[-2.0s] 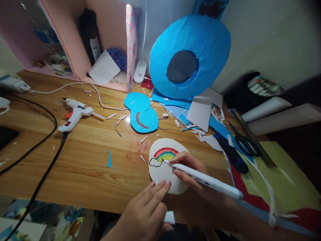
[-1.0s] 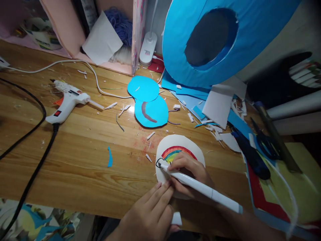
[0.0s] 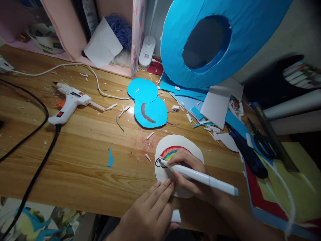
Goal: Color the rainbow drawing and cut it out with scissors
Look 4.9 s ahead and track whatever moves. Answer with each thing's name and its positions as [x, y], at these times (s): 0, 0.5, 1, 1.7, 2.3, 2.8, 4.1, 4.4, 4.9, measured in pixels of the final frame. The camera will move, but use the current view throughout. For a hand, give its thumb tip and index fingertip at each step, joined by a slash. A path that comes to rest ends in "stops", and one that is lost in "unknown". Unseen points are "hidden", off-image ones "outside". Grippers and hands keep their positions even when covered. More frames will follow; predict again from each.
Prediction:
white marker pen: [198, 177] [197, 180] [196, 181] [195, 183] [195, 183] [196, 182] [197, 181] [197, 181] [203, 183]
left hand: [180, 224]/[171, 208] [171, 211]/[167, 207] [180, 227]/[168, 207] [178, 224]/[169, 207] stops

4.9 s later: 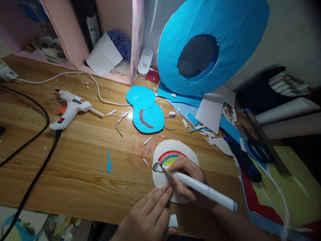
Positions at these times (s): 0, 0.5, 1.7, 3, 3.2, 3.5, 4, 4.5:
white paper circle with rainbow drawing: [176, 171] [181, 166] [177, 160] stops
white marker pen: [199, 187] [225, 180] [210, 188] [211, 191] [212, 191] [212, 193] [213, 189] [214, 189]
white marker cap: [173, 221] [194, 218] [201, 212] stops
left hand: [177, 229]/[167, 212] [199, 228]/[184, 211] [201, 214]/[199, 192] [198, 212]/[197, 190] [198, 209]/[196, 191] [195, 205]/[195, 190] [203, 211]/[195, 189] [204, 215]/[194, 189]
right hand: [175, 179]/[170, 173] [197, 165]/[195, 157] [181, 181]/[180, 179] [183, 179]/[182, 177] [184, 180]/[182, 178] [185, 180]/[184, 178] [186, 177]/[185, 176] [187, 177]/[186, 175]

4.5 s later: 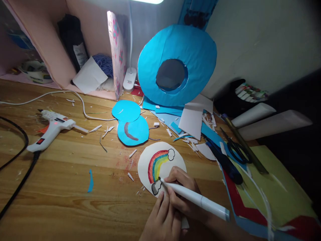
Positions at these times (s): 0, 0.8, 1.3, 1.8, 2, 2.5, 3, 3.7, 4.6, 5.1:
white marker pen: [194, 197] [196, 202] [196, 203] [194, 205] [193, 206] [193, 207] [194, 209] [195, 207] [197, 209] [197, 203]
left hand: [189, 229]/[180, 201] [181, 220]/[180, 202] [180, 221]/[180, 202] [175, 220]/[177, 202] [175, 223]/[177, 205] [176, 222]/[178, 204] [176, 225]/[178, 205] [177, 225]/[178, 206] [175, 224]/[177, 205] [186, 230]/[178, 204]
right hand: [171, 188]/[169, 186] [171, 189]/[170, 190] [171, 193]/[169, 191] [169, 196]/[166, 194] [168, 196]/[164, 194] [169, 194]/[165, 194] [170, 196]/[165, 197] [169, 197]/[164, 198] [170, 193]/[166, 196] [173, 192]/[169, 191]

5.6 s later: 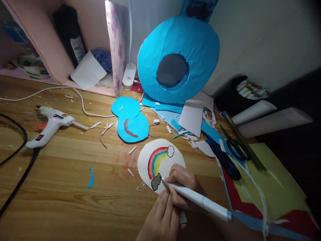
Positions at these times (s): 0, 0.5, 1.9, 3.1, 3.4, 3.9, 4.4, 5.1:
white paper circle with rainbow drawing: [161, 168] [162, 168] [153, 172] stops
white marker pen: [196, 198] [195, 203] [198, 175] [198, 173] [200, 174] [200, 173] [199, 173] [199, 176]
white marker cap: [183, 218] [183, 219] [178, 204] [178, 204] [178, 204] [178, 203] [178, 204] [179, 202]
left hand: [183, 221]/[177, 198] [176, 219]/[176, 198] [179, 205]/[175, 199] [179, 206]/[175, 197] [179, 204]/[173, 197] [179, 204]/[172, 198] [179, 205]/[173, 198] [180, 204]/[176, 192]
right hand: [173, 186]/[168, 187] [170, 192]/[167, 194] [174, 170]/[174, 168] [174, 171]/[174, 169] [176, 171]/[176, 170] [176, 167]/[175, 166] stops

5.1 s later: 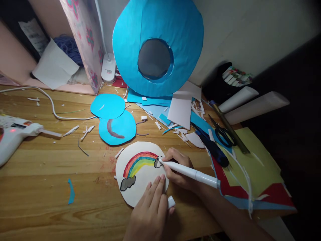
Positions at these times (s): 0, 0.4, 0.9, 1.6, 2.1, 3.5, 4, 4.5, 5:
white marker pen: [190, 172] [190, 169] [190, 169] [191, 170] [193, 172] [196, 168] [194, 181] [194, 186] [195, 186]
white marker cap: [171, 202] [171, 202] [171, 203] [171, 203] [171, 202] [165, 209] [165, 206] stops
left hand: [171, 205]/[168, 191] [171, 204]/[167, 194] [171, 205]/[168, 194] [171, 205]/[168, 195] [170, 206]/[168, 193] [162, 209]/[166, 199] [166, 206]/[163, 201] stops
right hand: [166, 165]/[166, 164] [167, 163]/[166, 163] [167, 163]/[167, 162] [167, 162]/[167, 162] [169, 163]/[170, 164] [168, 160]/[168, 158] [166, 168]/[171, 172] [165, 168]/[171, 175] [167, 167]/[172, 174]

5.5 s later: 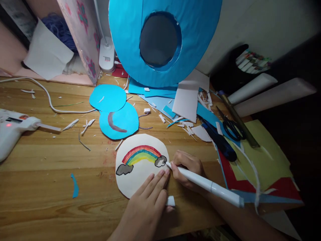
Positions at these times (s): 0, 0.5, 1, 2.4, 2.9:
white marker pen: [204, 183] [203, 184] [201, 183] [196, 179] [198, 180]
right hand: [172, 164]/[177, 171] [170, 165]/[176, 173] [168, 166]/[174, 173] [165, 166]/[170, 172] [166, 164]/[172, 172]

